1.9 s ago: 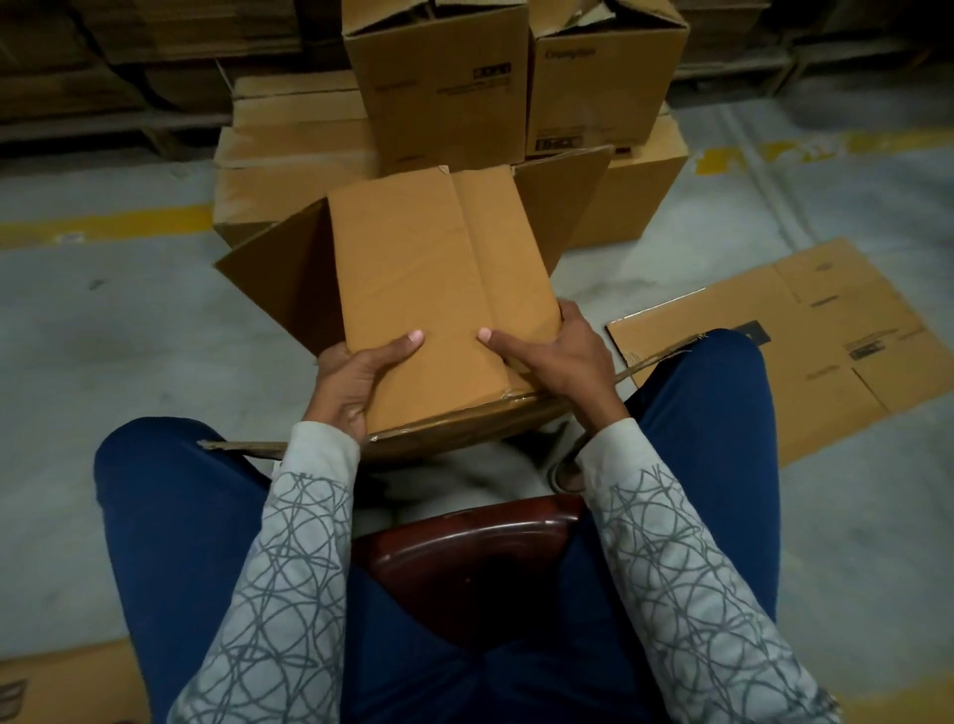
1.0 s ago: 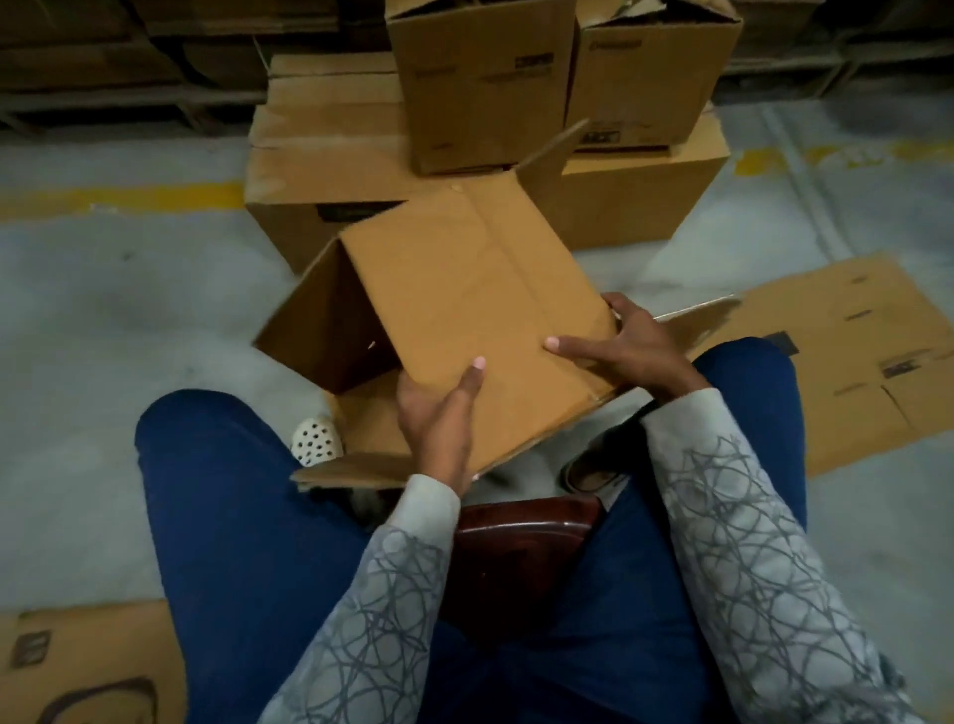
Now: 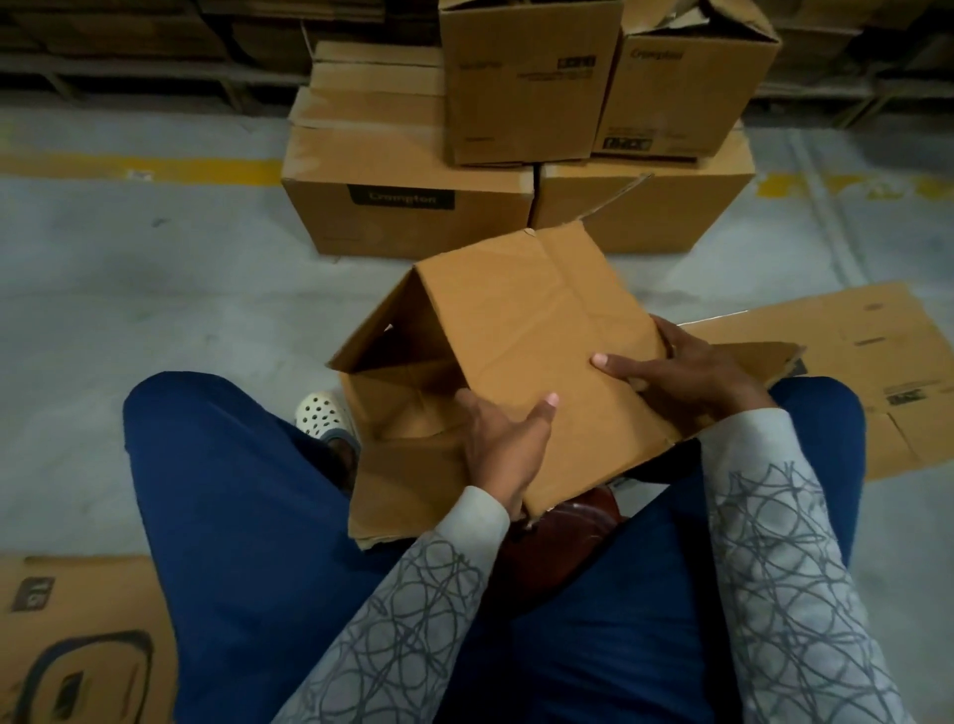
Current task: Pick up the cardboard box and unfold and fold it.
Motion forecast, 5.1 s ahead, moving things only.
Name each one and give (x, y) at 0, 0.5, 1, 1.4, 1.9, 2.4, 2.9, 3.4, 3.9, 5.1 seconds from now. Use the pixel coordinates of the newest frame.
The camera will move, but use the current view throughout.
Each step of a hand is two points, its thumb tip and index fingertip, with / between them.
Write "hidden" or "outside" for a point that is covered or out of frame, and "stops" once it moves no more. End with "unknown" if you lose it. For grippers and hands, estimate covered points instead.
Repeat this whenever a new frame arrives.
boAt cardboard box: (514, 373) (542, 433) (554, 457) (551, 458) (534, 434) (581, 275) (518, 338) (610, 404) (655, 410) outside
left hand: (552, 388)/(492, 386) (578, 436)/(518, 442) (632, 531)/(532, 475) (665, 615)/(620, 484) (613, 543)/(612, 442) (569, 272)/(576, 232) (523, 405)/(546, 380) (653, 506)/(587, 349) (577, 481)/(597, 435) (796, 428)/(824, 417)
right hand: (592, 353)/(636, 316) (618, 385)/(659, 351) (622, 442)/(676, 420) (615, 448)/(664, 402) (655, 374)/(660, 354) (713, 354)/(737, 334) (703, 309)/(618, 331) (700, 407)/(710, 413) (771, 426)/(782, 420) outside

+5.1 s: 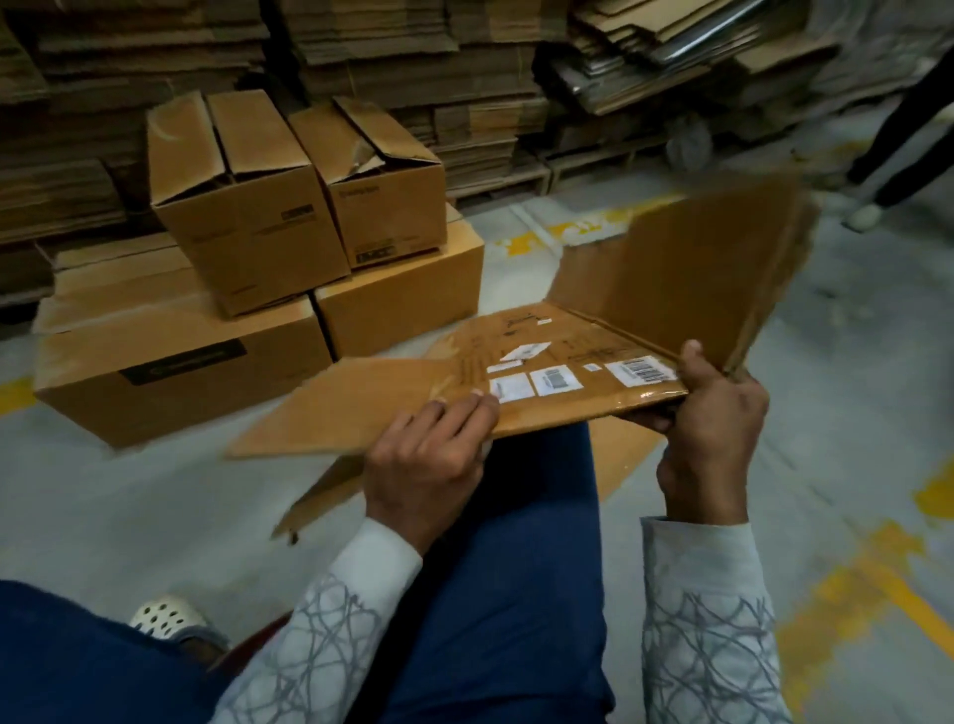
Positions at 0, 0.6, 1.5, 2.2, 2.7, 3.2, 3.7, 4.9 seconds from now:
boAt cardboard box: (566, 358) (627, 383) (640, 324) (624, 382) stops
Crompton ceiling fan cardboard box: (246, 202) (246, 202) (246, 202) (246, 202) (246, 202) (250, 202) (250, 207) (260, 282)
left hand: (466, 412)/(486, 397) (595, 368)/(572, 365) (570, 348)/(568, 339) (443, 275)/(450, 277) (219, 266)/(228, 270) (189, 168)/(152, 214) (209, 197)/(192, 225) (215, 361)/(244, 374)
right hand: (686, 344)/(679, 339) (635, 421)/(648, 412) (607, 381)/(610, 377) (500, 278)/(495, 277) (282, 259)/(280, 255) (274, 195)/(285, 163) (266, 218)/(282, 184) (355, 287)/(360, 311)

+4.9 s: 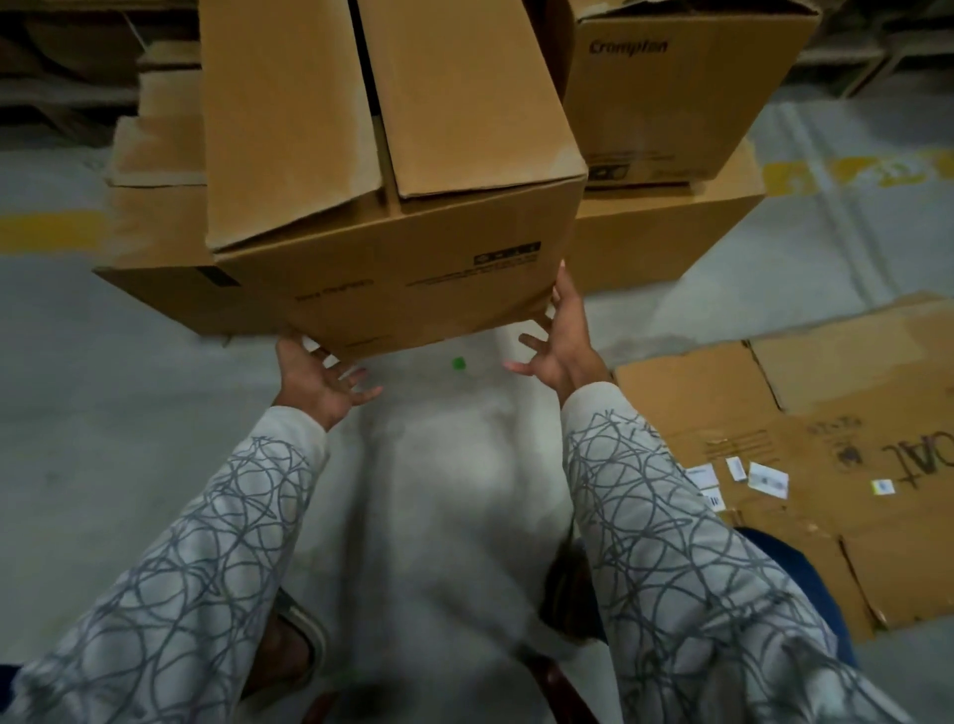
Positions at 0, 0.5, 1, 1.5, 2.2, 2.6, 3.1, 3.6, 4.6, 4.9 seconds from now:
Crompton ceiling fan cardboard box: (395, 179) (377, 171) (398, 260) (412, 460) (419, 490) (427, 516) (398, 517) (401, 521) (374, 518) (380, 539)
left hand: (308, 320)/(345, 335) (267, 317)/(315, 337) (141, 486)/(219, 447) outside outside outside/(241, 715) outside outside/(112, 709) outside/(255, 686) outside/(245, 709)
right hand: (553, 258)/(537, 285) (541, 279)/(530, 291) (598, 376)/(543, 392) (842, 670)/(683, 539) (638, 689)/(680, 670) outside/(650, 644) outside/(629, 617) outside/(603, 651) outside/(585, 656) outside/(587, 655)

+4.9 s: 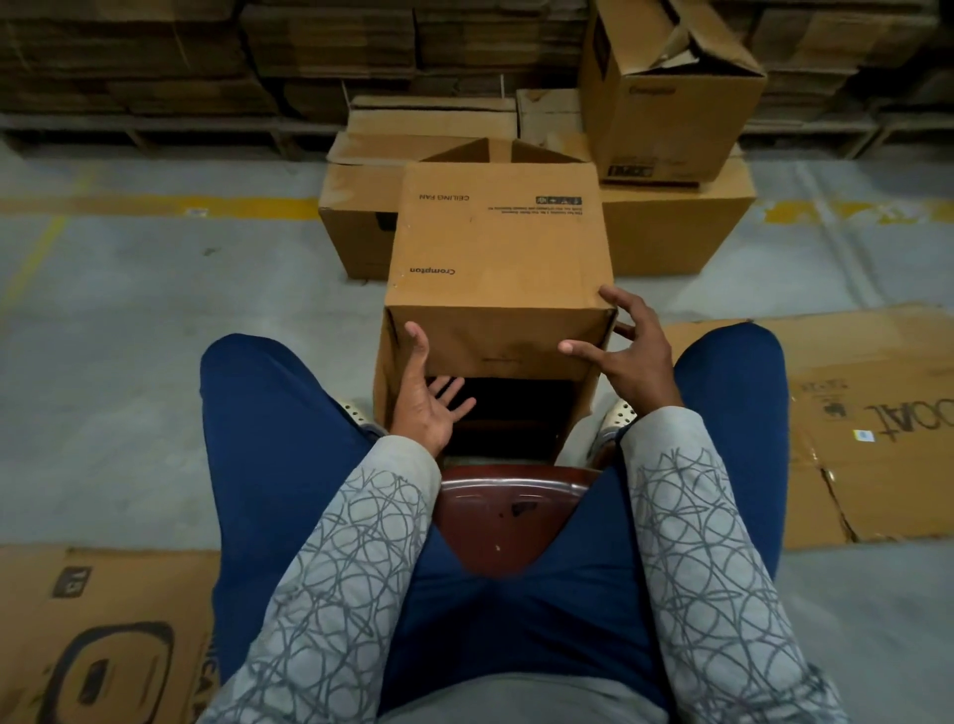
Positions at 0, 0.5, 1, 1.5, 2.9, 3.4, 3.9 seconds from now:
Crompton ceiling fan cardboard box: (499, 291) (481, 288) (489, 281) (481, 285) (491, 245) (433, 216) (395, 208)
left hand: (419, 323)/(430, 350) (404, 323)/(355, 339) (458, 290)/(412, 238) (427, 299)/(425, 254) (507, 294)/(505, 237) unknown
right hand: (564, 340)/(599, 288) (553, 341)/(576, 294) (574, 304)/(580, 299) (547, 354)/(581, 311) (607, 332)/(613, 332) (543, 385)/(552, 380) (549, 374)/(549, 400)

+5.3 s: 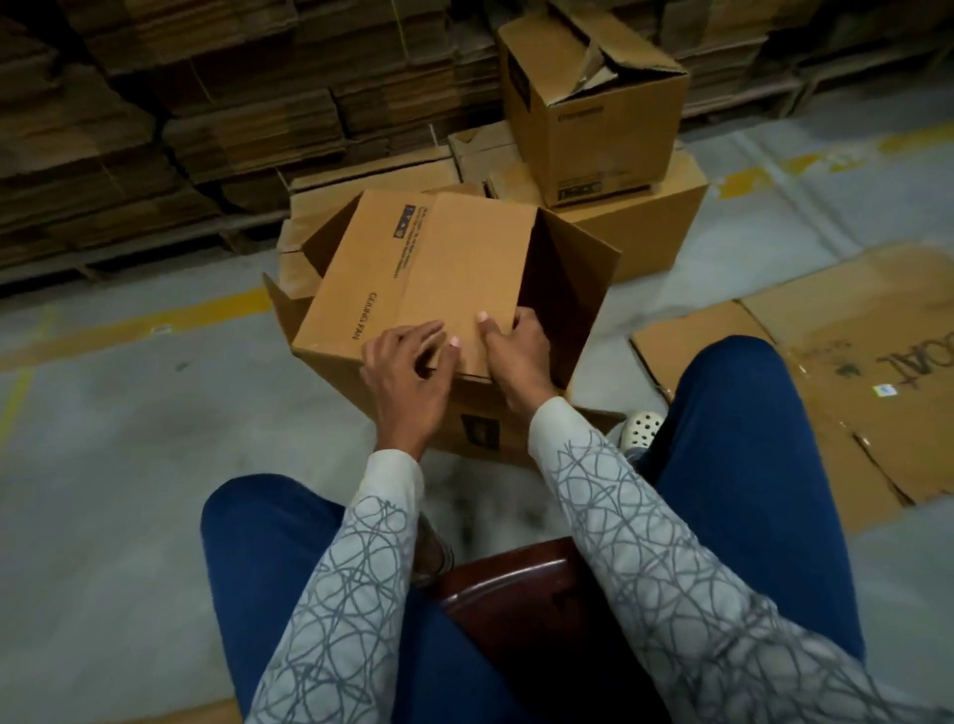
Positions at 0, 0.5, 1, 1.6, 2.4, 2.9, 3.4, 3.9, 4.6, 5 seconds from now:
Crompton ceiling fan cardboard box: (447, 313) (512, 323) (534, 332) (504, 347) (556, 326) (536, 353) (529, 352) (511, 360) (468, 361) (492, 360)
left hand: (453, 339)/(443, 324) (402, 313)/(368, 285) (414, 366)/(390, 369) (427, 418)/(380, 428) (426, 399)/(410, 350) (449, 424)/(434, 385) (386, 412)/(391, 409) (475, 397)/(460, 355) (352, 406)/(354, 448) (410, 418)/(291, 422)
right hand: (484, 310)/(498, 309) (596, 315)/(598, 334) (640, 308)/(650, 326) (602, 326)/(619, 330) (629, 310)/(630, 327) (630, 312)/(627, 327) (614, 329)/(612, 335) (609, 333)/(602, 349) (575, 388)/(607, 348) (666, 350)/(639, 385)

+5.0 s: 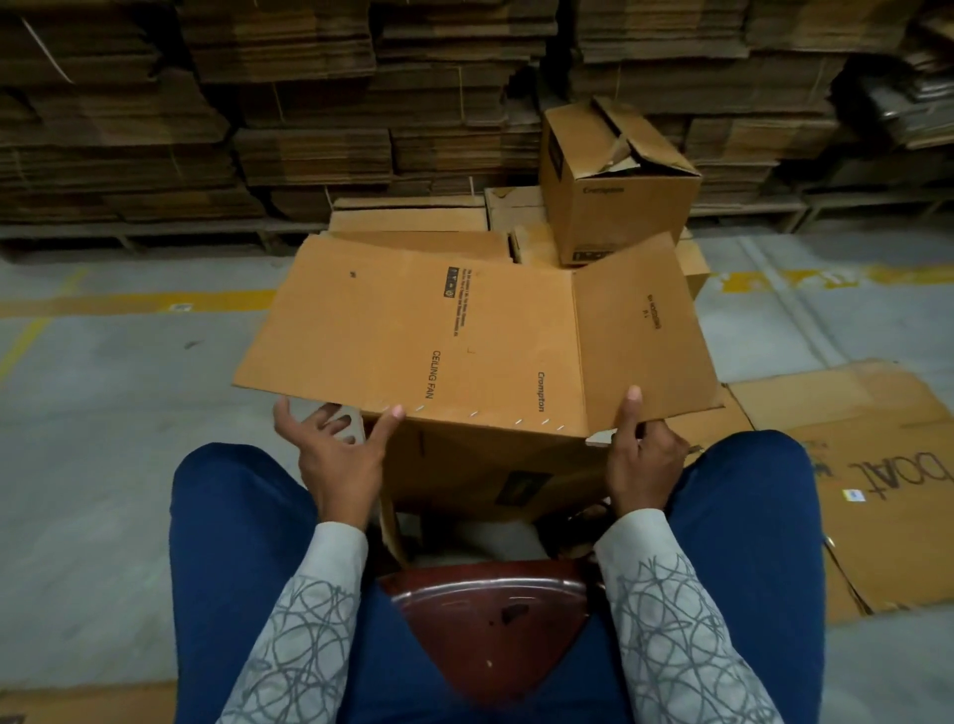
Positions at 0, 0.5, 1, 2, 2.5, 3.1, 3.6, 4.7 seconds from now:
Crompton ceiling fan cardboard box: (484, 373) (464, 371) (472, 344) (386, 348) (411, 346) (453, 351) (399, 360) (422, 358)
left hand: (401, 410)/(294, 394) (392, 424)/(378, 368) (373, 355)/(360, 312) (422, 385)/(432, 338) (447, 383)/(452, 367) (465, 397)/(457, 372) (471, 378)/(446, 351) (501, 397)/(451, 391)
right hand: (638, 391)/(612, 424) (532, 442)/(591, 361) (578, 375)/(579, 333) (446, 364)/(428, 338) (474, 399)/(478, 367) (522, 365)/(548, 357) (457, 375)/(484, 355) (532, 348)/(545, 312)

